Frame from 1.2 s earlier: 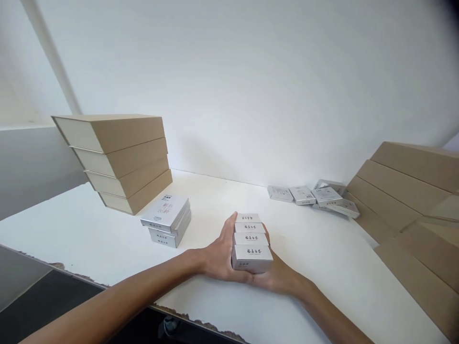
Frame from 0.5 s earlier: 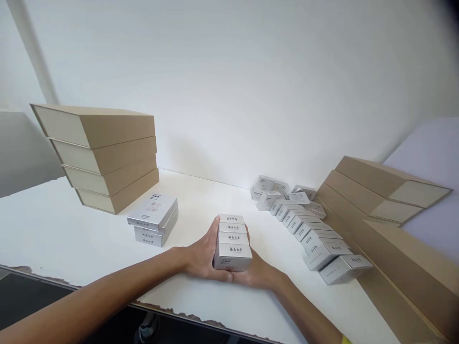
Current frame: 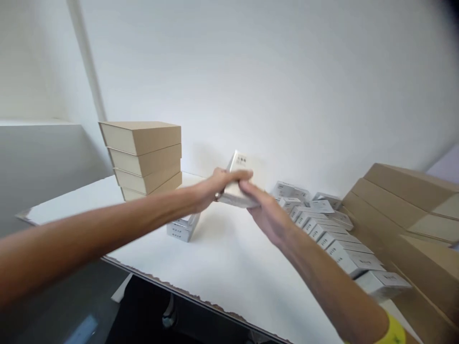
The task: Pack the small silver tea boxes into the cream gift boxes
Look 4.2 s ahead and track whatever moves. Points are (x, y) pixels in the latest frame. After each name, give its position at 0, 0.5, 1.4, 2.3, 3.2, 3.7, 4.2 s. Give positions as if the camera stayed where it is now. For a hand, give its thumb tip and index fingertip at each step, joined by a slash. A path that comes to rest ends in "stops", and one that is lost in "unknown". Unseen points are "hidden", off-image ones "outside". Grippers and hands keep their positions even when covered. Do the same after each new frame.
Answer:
bunch of four silver tea boxes: (239, 180) (180, 188) (184, 191) (186, 191) (208, 173) stops
short stack of silver tea boxes: (183, 227) (183, 227) (183, 227) (180, 225) (203, 199) stops
left hand: (252, 174)/(244, 179) (192, 163)/(188, 176) (170, 161)/(177, 187) (184, 192)/(185, 203) (196, 165)/(204, 186) unknown
right hand: (239, 182)/(231, 175) (194, 162)/(172, 175) (206, 184)/(188, 199) (203, 195)/(184, 201) (212, 173)/(202, 179) (300, 253)/(271, 257) unknown

